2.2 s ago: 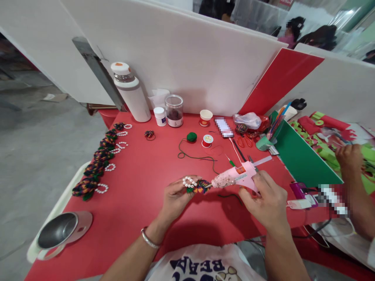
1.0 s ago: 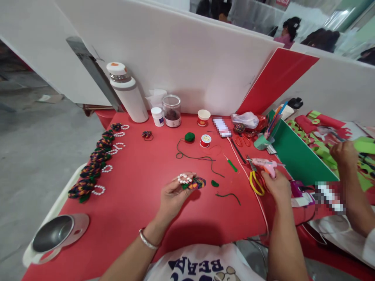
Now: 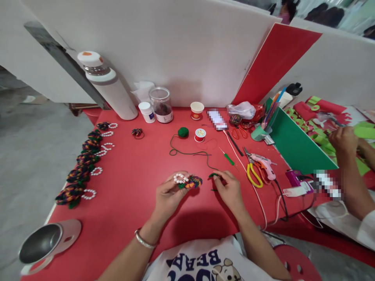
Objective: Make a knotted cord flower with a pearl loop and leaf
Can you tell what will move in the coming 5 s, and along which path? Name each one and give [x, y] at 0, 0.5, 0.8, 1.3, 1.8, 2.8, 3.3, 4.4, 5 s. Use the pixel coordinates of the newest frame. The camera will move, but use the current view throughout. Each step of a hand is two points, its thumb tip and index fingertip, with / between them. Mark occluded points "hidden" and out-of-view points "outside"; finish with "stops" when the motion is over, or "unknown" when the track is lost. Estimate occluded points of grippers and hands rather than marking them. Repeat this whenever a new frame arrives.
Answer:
small green yarn leaf: [212, 176] [207, 177] [208, 175] [212, 171] [212, 171] [212, 173] [202, 173] [196, 182] [200, 176]
left hand: [190, 186]/[190, 181] [190, 185]/[188, 179] [187, 184]/[186, 177] [187, 183]/[184, 176] [188, 184]/[185, 176] [187, 183]/[184, 176] [192, 187]/[192, 181] [190, 186]/[189, 179] [194, 189]/[193, 183]
right hand: [217, 176]/[212, 174] [212, 176]/[207, 172] [213, 174]/[211, 170] [218, 173]/[215, 170] [221, 167]/[218, 166] [213, 173]/[210, 171] [203, 172]/[199, 170] [202, 187]/[194, 182] [203, 176]/[201, 177]

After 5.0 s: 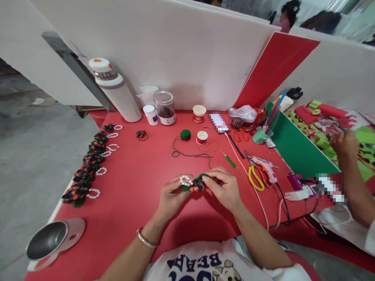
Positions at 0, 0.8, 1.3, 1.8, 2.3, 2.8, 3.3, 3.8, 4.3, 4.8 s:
left hand: [196, 189]/[195, 184] [193, 188]/[193, 180] [192, 188]/[188, 179] [192, 188]/[189, 177] [194, 187]/[192, 177] [194, 183]/[189, 177] [193, 181]/[189, 177] [192, 180]/[186, 176] [191, 179]/[186, 176] [192, 179]/[190, 182]
right hand: [205, 177]/[202, 178] [203, 183]/[198, 180] [204, 184]/[199, 182] [203, 186]/[201, 182] [198, 186]/[198, 174] [197, 180]/[198, 172] [198, 177]/[199, 171] [196, 177]/[197, 170] [193, 178]/[193, 178] [195, 177]/[198, 186]

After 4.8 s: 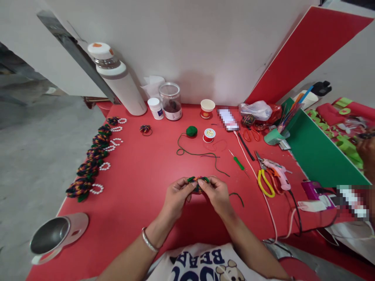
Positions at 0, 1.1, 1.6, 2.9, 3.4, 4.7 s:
multicolored knotted cord flower with pearl loop: [197, 186] [196, 183] [196, 184] [195, 183] [200, 186] [200, 176]
left hand: [197, 182]/[195, 184] [193, 179]/[195, 180] [194, 178]/[195, 178] [196, 185]/[196, 179] [198, 184]/[199, 182] [196, 182]/[191, 177]
right hand: [201, 180]/[203, 189] [203, 178]/[200, 185] [204, 185]/[196, 180] [202, 184]/[203, 186] [210, 179]/[207, 189] [201, 183]/[201, 179]

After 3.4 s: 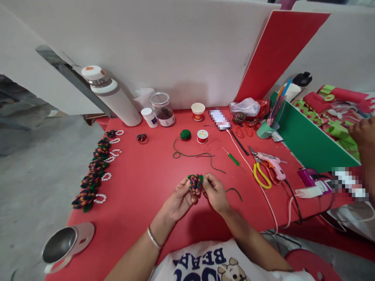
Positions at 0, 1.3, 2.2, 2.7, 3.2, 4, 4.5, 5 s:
multicolored knotted cord flower with pearl loop: [195, 184] [195, 175] [190, 174] [189, 174] [188, 172] [174, 170] [182, 174] [182, 176]
left hand: [192, 182]/[194, 180] [191, 181]/[187, 177] [186, 177]/[182, 175] [185, 177]/[181, 174] [183, 176]/[179, 174] [170, 176]/[167, 171] [177, 179]/[174, 173] [179, 177]/[179, 173]
right hand: [203, 177]/[203, 187] [197, 181]/[196, 178] [210, 172]/[208, 164] [222, 172]/[221, 180] [256, 243]/[245, 239] [176, 205]/[178, 181] [261, 237]/[270, 244] [188, 180]/[183, 173]

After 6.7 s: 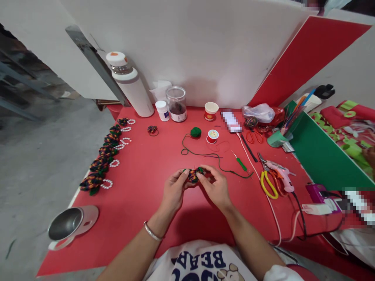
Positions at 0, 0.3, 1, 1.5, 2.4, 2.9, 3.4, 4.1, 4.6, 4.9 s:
multicolored knotted cord flower with pearl loop: [195, 175] [193, 175] [196, 174] [199, 179] [192, 180] stops
small green yarn leaf: [200, 170] [199, 169] [201, 169] [207, 176] hidden hidden hidden hidden hidden hidden
left hand: [190, 171]/[191, 172] [189, 170]/[189, 172] [192, 175]/[188, 170] [196, 179]/[193, 171] [184, 177]/[185, 173] [193, 185]/[193, 171] [186, 185]/[185, 170] [179, 176]/[181, 177] stops
right hand: [199, 174]/[199, 167] [201, 171]/[199, 168] [205, 169]/[201, 168] [209, 163]/[199, 164] [202, 172]/[199, 165] [204, 174]/[199, 165] [192, 184]/[188, 177] [193, 184]/[186, 179] [189, 185]/[183, 173] [189, 184]/[183, 172]

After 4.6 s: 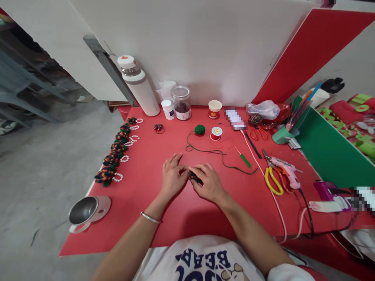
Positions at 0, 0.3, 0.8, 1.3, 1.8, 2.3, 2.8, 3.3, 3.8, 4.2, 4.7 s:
left hand: [186, 169]/[187, 172] [184, 169]/[186, 172] [185, 175]/[188, 171] [190, 178]/[191, 169] [189, 175]/[191, 170] [191, 178]/[192, 167] [192, 180]/[193, 169] [193, 181]/[195, 168] [195, 177]/[197, 170] stops
right hand: [193, 179]/[187, 167] [193, 178]/[187, 167] [206, 172]/[200, 164] [200, 177]/[195, 170] [198, 176]/[194, 171] [201, 176]/[197, 167] [201, 178]/[196, 168] [200, 167]/[197, 168] [199, 167]/[199, 171] [200, 166]/[200, 171] [204, 183]/[197, 180]

